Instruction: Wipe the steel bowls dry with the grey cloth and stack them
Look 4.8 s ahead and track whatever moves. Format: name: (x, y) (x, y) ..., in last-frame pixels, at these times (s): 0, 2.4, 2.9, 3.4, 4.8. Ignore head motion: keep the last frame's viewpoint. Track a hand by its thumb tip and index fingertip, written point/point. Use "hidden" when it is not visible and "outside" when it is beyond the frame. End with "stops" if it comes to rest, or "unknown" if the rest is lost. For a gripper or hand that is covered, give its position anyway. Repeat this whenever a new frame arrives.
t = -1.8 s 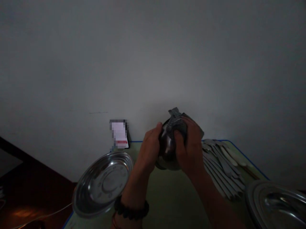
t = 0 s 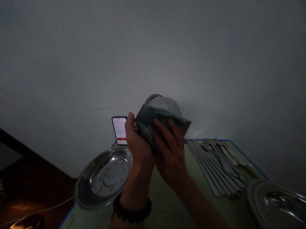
steel bowl: (160, 118) (168, 134) (163, 136) (167, 126) (156, 128)
grey cloth: (159, 123) (186, 122) (167, 122) (172, 126) (165, 124)
left hand: (132, 112)/(150, 114) (153, 114)/(157, 127) (156, 119)/(164, 124) (144, 118)/(156, 114) unknown
right hand: (157, 145)/(148, 129) (190, 120)/(184, 118) (162, 138)/(161, 119) (171, 139)/(166, 123) (165, 135)/(165, 115)

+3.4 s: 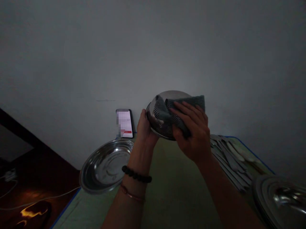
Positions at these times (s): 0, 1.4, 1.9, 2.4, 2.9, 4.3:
steel bowl: (171, 115) (160, 115) (173, 136) (178, 101) (170, 100) (178, 112)
grey cloth: (177, 113) (168, 111) (184, 113) (165, 106) (190, 94) (210, 103)
right hand: (175, 126)/(170, 110) (169, 122)/(170, 102) (191, 108)/(188, 105) (172, 119)/(174, 93) (211, 97)/(212, 84) (209, 108)/(208, 100)

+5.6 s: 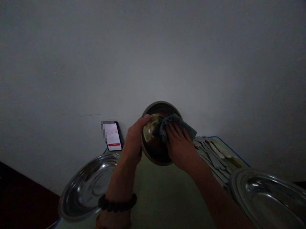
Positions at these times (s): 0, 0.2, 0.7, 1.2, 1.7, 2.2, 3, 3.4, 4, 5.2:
steel bowl: (162, 133) (167, 137) (146, 121) (147, 131) (188, 141) (194, 147) (203, 155) (220, 167) (272, 216) hidden
grey cloth: (176, 128) (163, 124) (149, 149) (165, 178) (180, 183) (180, 183) (180, 183) (180, 183) (180, 183) (188, 184)
stack of steel bowls: (270, 200) (270, 200) (270, 200) (270, 200) (270, 200) (292, 226) (278, 217) (227, 159) (290, 206) (268, 210)
left hand: (147, 116)/(154, 119) (147, 114)/(153, 117) (133, 113)/(135, 109) (139, 119)/(135, 111) (174, 128)/(176, 123) unknown
right hand: (168, 139)/(165, 124) (154, 137)/(151, 122) (160, 152)/(149, 153) (172, 174)/(169, 158) (211, 166)/(205, 155) (277, 193)/(268, 180) (268, 170)/(263, 164) (239, 144)/(245, 140) (257, 168)/(260, 171) (207, 178)/(204, 163)

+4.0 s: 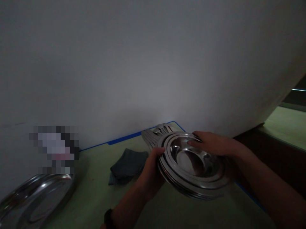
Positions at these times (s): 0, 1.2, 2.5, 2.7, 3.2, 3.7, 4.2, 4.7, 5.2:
grey cloth: (128, 167) (138, 164) (134, 152) (125, 145) (130, 151) (134, 140) (126, 128) (124, 161) (127, 165)
stack of steel bowls: (195, 162) (168, 177) stops
steel bowl: (32, 202) (32, 202) (23, 196) (43, 170) (63, 164) (91, 147) (116, 167) (120, 166) (120, 166)
left hand: (165, 148)/(175, 154) (129, 168)/(134, 163) (23, 168)/(40, 164) (3, 164)/(27, 157) outside/(24, 201) (71, 154)/(77, 142) (95, 175)/(95, 166) (105, 181)/(100, 162) (105, 174)/(101, 164)
right hand: (188, 142)/(192, 143) (150, 162)/(151, 150) (115, 149)/(118, 150) (104, 136)/(103, 139) (97, 151)/(101, 142) (109, 135)/(111, 131) (118, 138)/(115, 133) (114, 175)/(116, 172) (119, 162)/(118, 160)

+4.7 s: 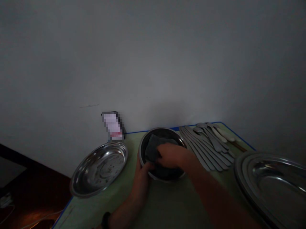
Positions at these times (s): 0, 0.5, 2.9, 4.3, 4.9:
grey cloth: (160, 149) (161, 154) (151, 140) (166, 139) (148, 142)
steel bowl: (164, 154) (162, 153) (161, 154) (161, 153) (158, 152)
left hand: (154, 163)/(146, 145) (152, 157)/(146, 147) (139, 148)/(149, 144) (143, 147)/(147, 141) (144, 147)/(148, 143)
right hand: (161, 160)/(160, 157) (163, 149)/(161, 148) (145, 147)/(144, 137) (163, 143)/(163, 139) (143, 153)/(142, 150)

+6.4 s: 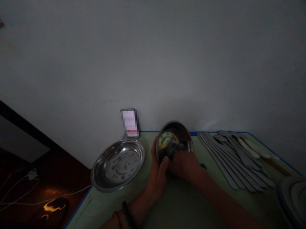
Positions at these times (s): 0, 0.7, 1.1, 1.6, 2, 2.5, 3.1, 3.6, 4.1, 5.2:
grey cloth: (176, 151) (176, 147) (175, 147) (175, 146) (175, 146) (175, 146) (175, 145) (174, 145) (169, 151) (176, 154)
left hand: (166, 155)/(157, 137) (166, 150)/(157, 137) (165, 149)/(157, 138) (164, 148)/(154, 136) (164, 148)/(155, 137) (165, 148)/(156, 136) (165, 148)/(156, 136) (164, 148)/(156, 136) (160, 145)/(153, 135) unknown
right hand: (169, 158)/(174, 161) (170, 152)/(172, 152) (170, 152)/(171, 152) (169, 152)/(171, 150) (169, 152)/(171, 151) (170, 152)/(171, 152) (169, 152)/(171, 151) (169, 152)/(171, 152) (166, 158)/(165, 155) (174, 163)/(174, 157)

